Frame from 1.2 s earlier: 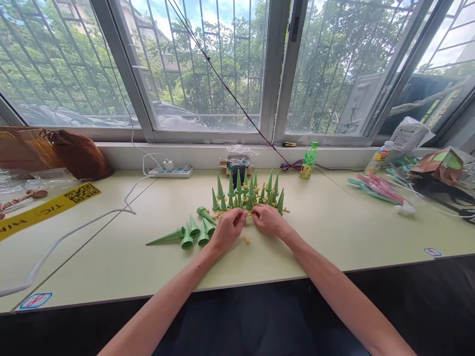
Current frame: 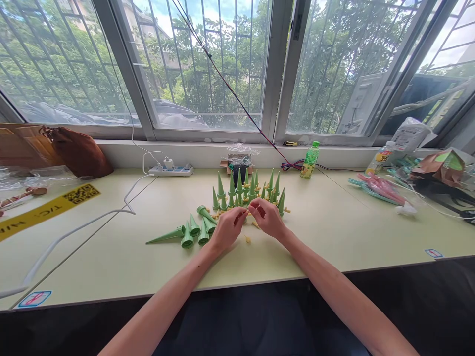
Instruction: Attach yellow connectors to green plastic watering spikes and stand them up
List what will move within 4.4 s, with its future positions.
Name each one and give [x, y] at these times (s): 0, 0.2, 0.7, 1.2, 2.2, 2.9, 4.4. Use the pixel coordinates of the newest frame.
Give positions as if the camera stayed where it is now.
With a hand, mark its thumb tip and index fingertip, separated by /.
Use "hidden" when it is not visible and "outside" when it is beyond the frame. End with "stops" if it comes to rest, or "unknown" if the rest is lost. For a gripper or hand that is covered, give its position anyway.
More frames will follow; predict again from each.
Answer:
left hand: [247, 213]/[248, 217] [246, 213]/[248, 215] [245, 212]/[247, 217] [242, 209]/[242, 206] [245, 214]/[241, 216] [239, 204]/[234, 212] [242, 207]/[238, 212]

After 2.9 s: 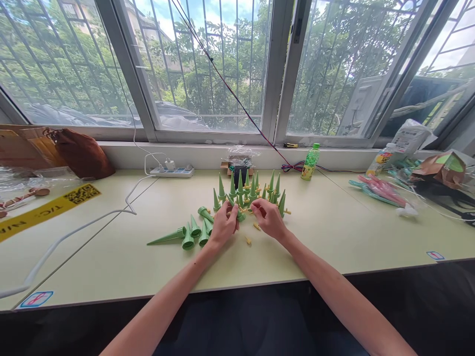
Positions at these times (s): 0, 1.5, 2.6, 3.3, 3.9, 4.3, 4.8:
right hand: [253, 207]/[252, 211] [246, 212]/[249, 218] [247, 211]/[253, 223] [245, 214]/[250, 221] [248, 210]/[252, 222] [246, 214]/[251, 221] [245, 215]/[249, 219]

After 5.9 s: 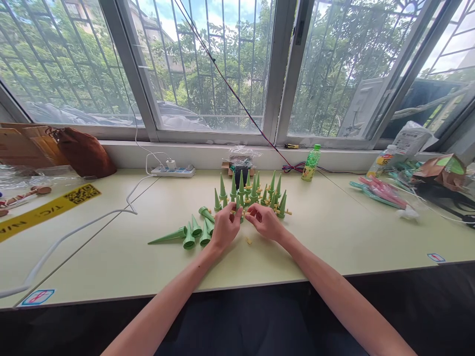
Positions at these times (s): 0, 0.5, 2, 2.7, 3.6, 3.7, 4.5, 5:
left hand: [243, 209]/[240, 214] [245, 210]/[240, 215] [244, 209]/[243, 207] [246, 211]/[245, 208] [247, 214]/[246, 210] [247, 213]/[246, 210] [246, 211]/[245, 211] [248, 217]/[250, 217]
right hand: [246, 216]/[249, 216] [249, 212]/[254, 223] [249, 214]/[249, 217] [249, 214]/[258, 222] [251, 212]/[258, 223] [251, 212]/[258, 222] [254, 205]/[258, 218] [248, 211]/[250, 215]

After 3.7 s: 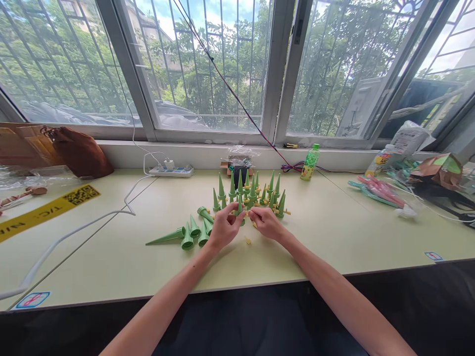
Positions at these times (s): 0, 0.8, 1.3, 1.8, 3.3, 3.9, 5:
yellow plastic connector: [247, 213] [247, 211] [247, 210] [250, 210] [228, 212] stops
left hand: [246, 213]/[245, 210] [245, 211]/[244, 211] [247, 217]/[249, 217] [248, 219]/[250, 217] [218, 193]/[215, 199] [214, 194]/[214, 194] [222, 178]/[230, 169]
right hand: [250, 212]/[257, 222] [253, 205]/[257, 218] [247, 211]/[249, 215] [251, 208]/[253, 217] [237, 228]/[241, 238] [231, 228]/[238, 239] [229, 231]/[238, 241]

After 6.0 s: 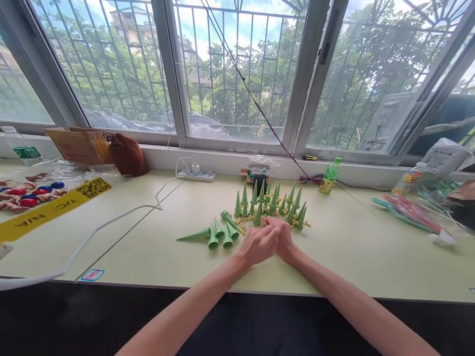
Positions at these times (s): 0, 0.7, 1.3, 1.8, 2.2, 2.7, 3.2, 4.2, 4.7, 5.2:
yellow plastic connector: [250, 217] [250, 217] [250, 217] [250, 217] [250, 217] [250, 217] [252, 218] [258, 218] [259, 216] [258, 212]
green plastic watering spike: [231, 221] [231, 221] [231, 221] [234, 224] [234, 225] [240, 230] [249, 242] stops
left hand: [274, 235]/[281, 238] [233, 207]/[229, 208] [230, 210]/[228, 214] [228, 208]/[228, 212] [230, 208]/[230, 210] [234, 209]/[235, 213] [241, 210]/[241, 217] [250, 222]/[250, 221] [252, 224]/[253, 223] [249, 224]/[248, 223]
right hand: [264, 219]/[267, 232] [265, 220]/[268, 232] [264, 220]/[270, 234] [269, 217]/[276, 230] [268, 218]/[276, 231] [267, 219]/[277, 231] [258, 225]/[254, 215] [268, 219]/[260, 213] stops

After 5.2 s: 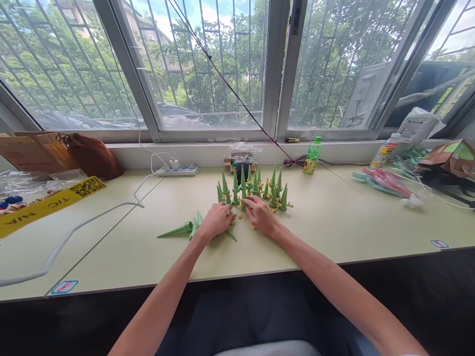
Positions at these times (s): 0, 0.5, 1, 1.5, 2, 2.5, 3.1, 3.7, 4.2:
green plastic watering spike: [230, 232] [230, 232] [227, 229] [227, 226] [226, 202] [230, 204] [230, 207] [239, 209] [240, 210]
yellow plastic connector: hidden hidden hidden hidden hidden [232, 225] [244, 212] [252, 201] [250, 198]
left hand: [234, 214]/[233, 213] [239, 216]/[239, 216] [222, 217]/[219, 219] [226, 212]/[224, 216] [225, 189]/[225, 189] [230, 189]/[231, 194] [233, 193]/[233, 196] [243, 198]/[240, 201] [243, 198]/[239, 200]
right hand: [248, 208]/[240, 200] [248, 209]/[240, 202] [243, 214]/[240, 214] [244, 220]/[241, 222] [238, 223]/[235, 219] [233, 230]/[232, 230] [246, 211]/[244, 213] [257, 196]/[255, 202] [256, 197]/[254, 202]

